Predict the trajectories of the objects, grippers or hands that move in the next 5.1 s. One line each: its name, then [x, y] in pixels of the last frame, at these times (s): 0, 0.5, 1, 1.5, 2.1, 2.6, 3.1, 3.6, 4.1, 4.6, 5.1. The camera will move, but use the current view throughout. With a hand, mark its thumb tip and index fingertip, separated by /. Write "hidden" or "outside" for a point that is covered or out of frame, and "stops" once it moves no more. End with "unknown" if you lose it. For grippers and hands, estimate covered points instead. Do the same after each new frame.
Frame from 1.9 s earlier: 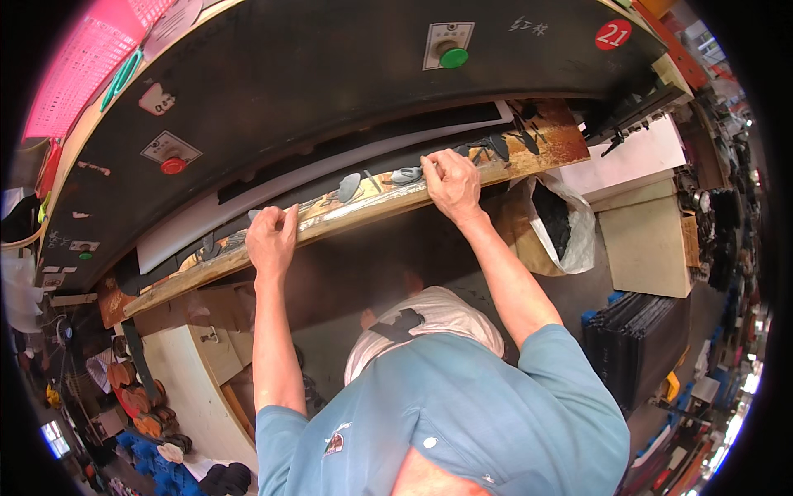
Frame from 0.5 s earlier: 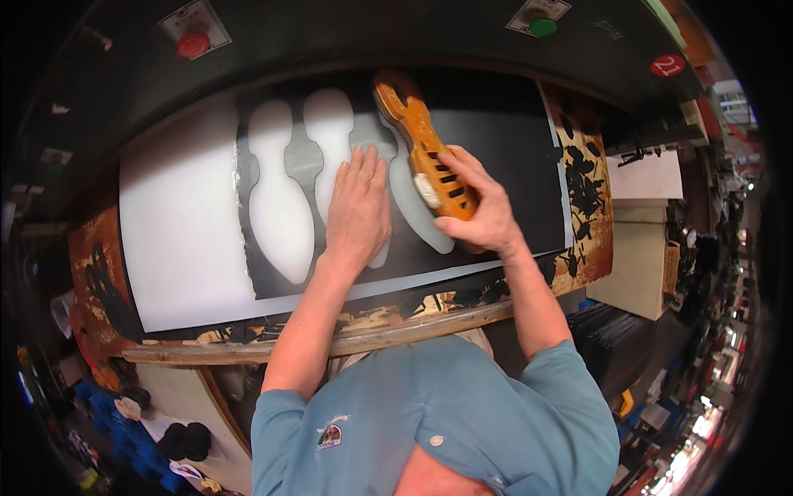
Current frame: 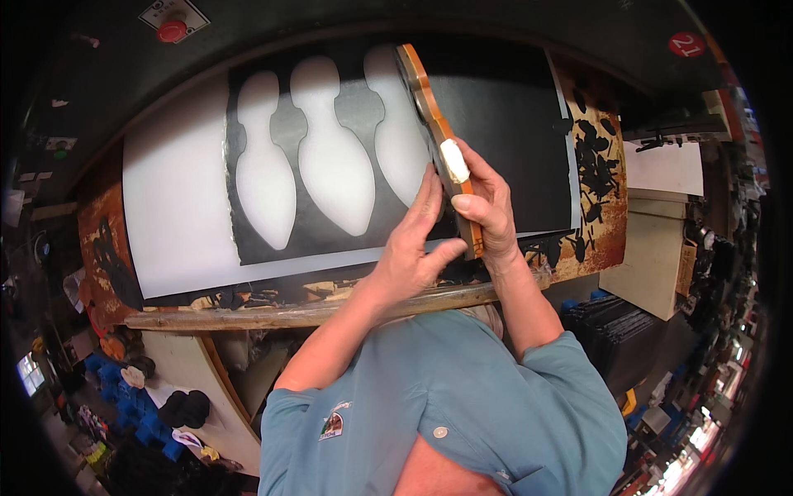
orange sole-shaped cutting die: [444, 146] [480, 145] [491, 143] [502, 142] [454, 130] [454, 130] [454, 130] [454, 130] [454, 130] [454, 130] [458, 173]
wooden sliding table with white cutting board: [359, 186] [359, 186] [359, 186] [359, 186] [368, 175] [363, 201] [380, 218] [378, 231] [366, 221] [383, 265] [390, 271]
black slotted rubber sole: [434, 155] [340, 171] [237, 168] [106, 241] [181, 389] stops
left hand: [464, 243]/[440, 173] [297, 231]/[300, 208] [209, 212]/[203, 196] [118, 255]/[110, 256] [264, 200]/[260, 181] [396, 276]/[394, 278] [398, 259]/[388, 263] [407, 245]/[392, 248] [412, 245]/[395, 248] [417, 330]/[409, 336] [442, 254]/[446, 228]
right hand: [459, 200]/[445, 143] [498, 211]/[493, 146] [477, 210]/[496, 157] [482, 210]/[501, 157] [524, 137]/[532, 115] [551, 166]/[556, 159] [542, 230]/[543, 234] [525, 226]/[524, 228] [524, 224]/[523, 224] [517, 297]/[525, 287] [467, 291]/[480, 239]

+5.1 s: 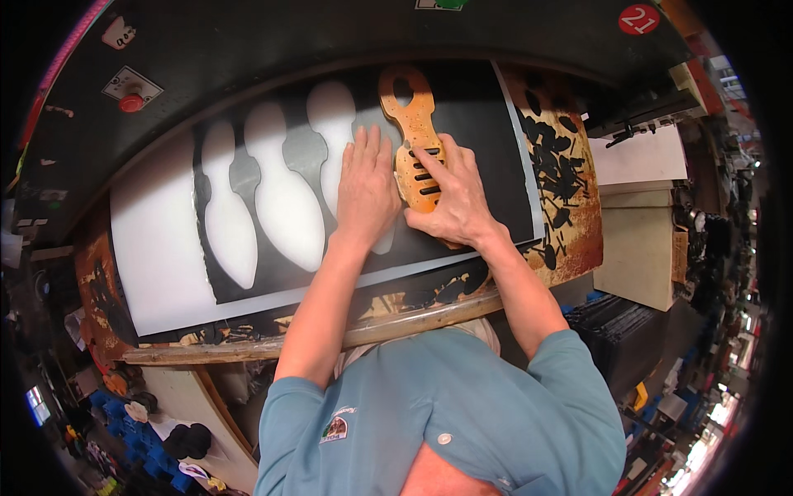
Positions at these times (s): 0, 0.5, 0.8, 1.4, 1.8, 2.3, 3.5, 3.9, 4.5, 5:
orange sole-shaped cutting die: [419, 146] [453, 162] [456, 161] [491, 149] [486, 148] [477, 143] hidden hidden hidden [545, 151]
wooden sliding table with white cutting board: [335, 205] [335, 205] [335, 205] [335, 205] [335, 205] [335, 205] [306, 208] [312, 178] [325, 169] [329, 227]
black slotted rubber sole: hidden [447, 169] [452, 173] [289, 171] [112, 251] [100, 280] hidden hidden hidden [120, 374]
left hand: [385, 169]/[384, 138] [483, 242]/[454, 174] [443, 209]/[442, 177] [251, 225]/[245, 206] [109, 284]/[102, 283] [112, 286]/[106, 290] [384, 233]/[372, 242] [403, 187]/[389, 198] [414, 205]/[399, 212] [435, 317]/[424, 326]
right hand: [417, 209]/[420, 147] [470, 206]/[460, 151] [476, 200]/[461, 146] [480, 186]/[493, 134] [474, 188]/[479, 135] [472, 195]/[492, 140] [520, 127]/[518, 124] [501, 177]/[503, 178] [507, 192]/[508, 187] [548, 199]/[569, 164]

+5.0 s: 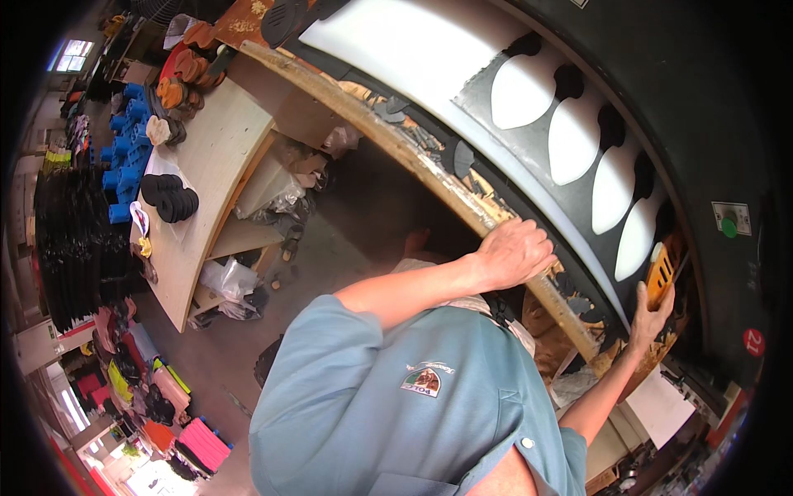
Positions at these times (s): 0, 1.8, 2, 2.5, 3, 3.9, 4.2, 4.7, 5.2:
orange sole-shaped cutting die: [660, 270] [682, 334] [684, 337] [687, 309] [687, 309] [687, 309] [687, 309] [687, 309] [671, 318]
wooden sliding table with white cutting board: [508, 149] [514, 180] stops
black slotted rubber sole: hidden [671, 288] [630, 242] [664, 266] [645, 266] [562, 112] [304, 11] outside outside
small black oval rubber scrap: hidden hidden hidden hidden [654, 234] [647, 241] [649, 242] [666, 267] hidden
left hand: [549, 259]/[535, 257] [606, 261]/[604, 267] [558, 218]/[564, 206] [603, 227]/[598, 228] [644, 263]/[651, 245] [498, 108]/[525, 77] outside [493, 121]/[512, 100] [558, 292]/[588, 280]
right hand: [646, 288]/[672, 286] [655, 356]/[657, 314] [648, 358]/[663, 328] [641, 266]/[662, 258] [650, 249]/[654, 236] [645, 248]/[660, 243] [640, 245]/[657, 236] [667, 272]/[667, 270] [603, 322]/[646, 324]

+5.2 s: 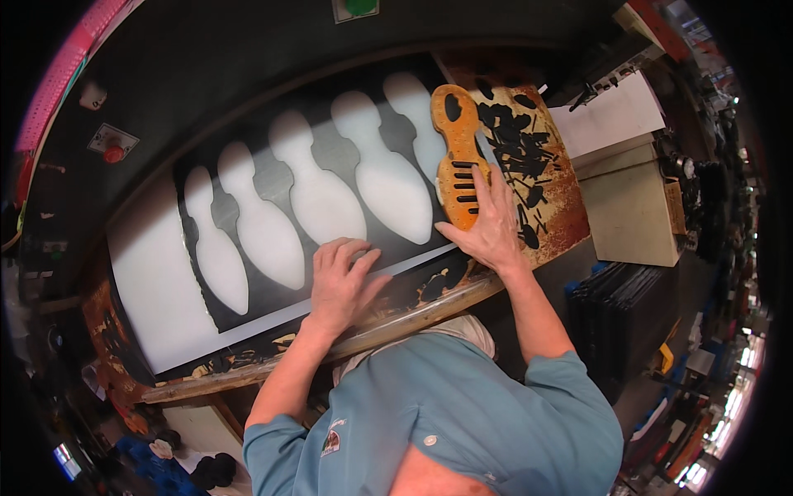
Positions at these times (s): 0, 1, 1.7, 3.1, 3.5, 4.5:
orange sole-shaped cutting die: [461, 159] [510, 147] [422, 210] [422, 210] [422, 210] [475, 175]
large black rubber sheet: [328, 196] [318, 188] [319, 188] [339, 212] [338, 220] [343, 218]
left hand: [380, 278]/[375, 252] [374, 272]/[367, 249] [373, 268]/[365, 247] [425, 348]/[411, 357] [416, 341]/[410, 339] [357, 257]/[347, 234]
right hand: [446, 226]/[476, 170] [524, 158]/[506, 140] [512, 160]/[519, 145] [456, 246]/[482, 184] [447, 299]/[488, 225] [476, 231]/[516, 175]

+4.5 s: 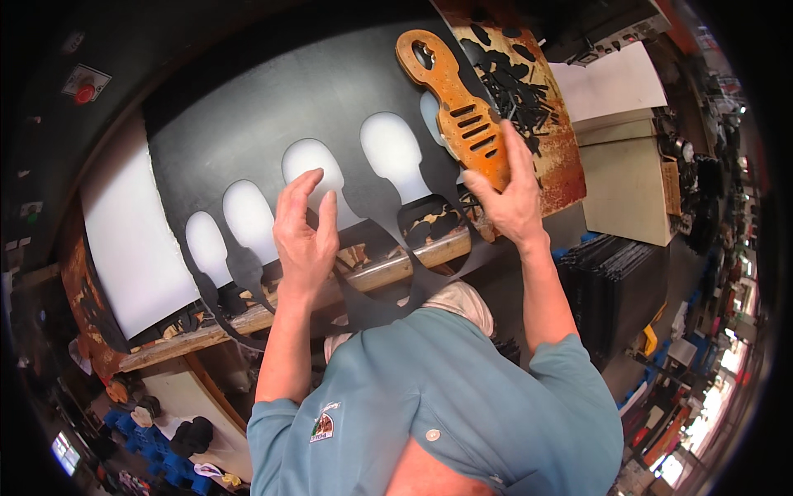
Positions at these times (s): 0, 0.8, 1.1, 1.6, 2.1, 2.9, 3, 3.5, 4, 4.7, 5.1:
orange sole-shaped cutting die: [463, 114] [456, 98] [423, 75] [424, 105] [427, 99] [195, 148] [183, 152] [181, 156] [183, 170] [184, 199] hidden
large black rubber sheet: [316, 155] [305, 135] [306, 139] [315, 142] [306, 155] [303, 117] [305, 117] [320, 130] [320, 130] [316, 170] [308, 191]
wooden sliding table with white cutting board: [304, 174] [304, 174] [304, 174] [304, 174] [304, 174] [304, 174] [304, 174] [304, 174] [304, 174] [270, 219] [264, 237]
left hand: [330, 197]/[320, 173] [373, 173]/[352, 189] [369, 211]/[348, 217] [380, 256]/[369, 240] [170, 224]/[157, 211] [179, 226]/[168, 206] [180, 226]/[169, 205] [176, 225]/[167, 202] [174, 234]/[167, 212] [243, 267]/[240, 274] [232, 257]/[230, 264]
right hand: [462, 174]/[509, 120] [466, 170]/[475, 109] [438, 146]/[447, 85] [431, 169]/[439, 112] [441, 171]/[448, 110] [214, 211]/[211, 151] [198, 210]/[192, 154] [193, 210]/[184, 161] [203, 224]/[186, 166] [328, 71]/[338, 82] [363, 199]/[375, 205]

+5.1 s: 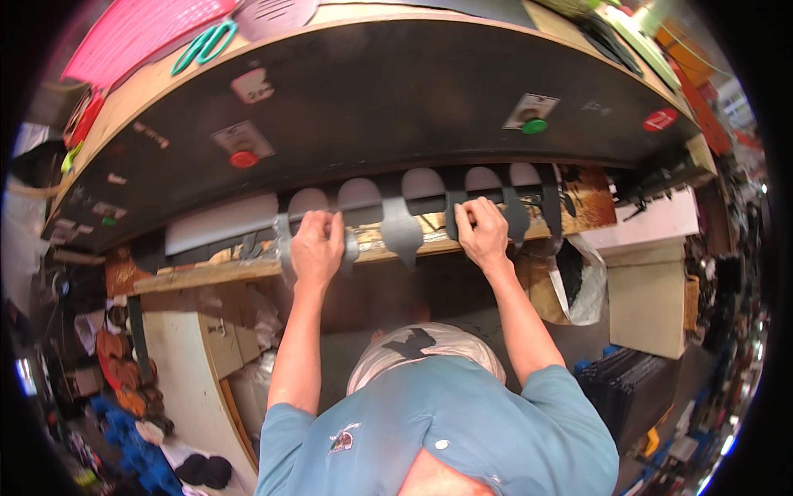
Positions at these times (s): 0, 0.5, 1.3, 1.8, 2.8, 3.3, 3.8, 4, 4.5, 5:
orange sole-shaped cutting die: hidden hidden [321, 220] [342, 257] [372, 271] [381, 258] [385, 269] stops
large black rubber sheet: [415, 192] [415, 193] [384, 285] stops
wooden sliding table with white cutting board: [365, 217] [357, 220] [316, 296] stops
black slotted rubber sole: hidden hidden hidden hidden [279, 271] [273, 297] [287, 287] [295, 292] [310, 329] [164, 306]
left hand: [336, 218]/[330, 225] [341, 218]/[333, 223] [316, 294]/[314, 282] [317, 309]/[308, 285] [250, 317]/[261, 312] [254, 343]/[259, 322] [268, 257]/[276, 236] [287, 269]/[285, 228] [305, 322]/[307, 272] [155, 296]/[144, 278]
right hand: [462, 201]/[468, 209] [459, 206]/[467, 213] [330, 264]/[343, 212] [350, 302]/[356, 239] [401, 314]/[391, 253] [381, 299]/[388, 256] [279, 245]/[286, 212] [285, 234]/[291, 213] [313, 283]/[313, 269] [540, 204]/[549, 198]

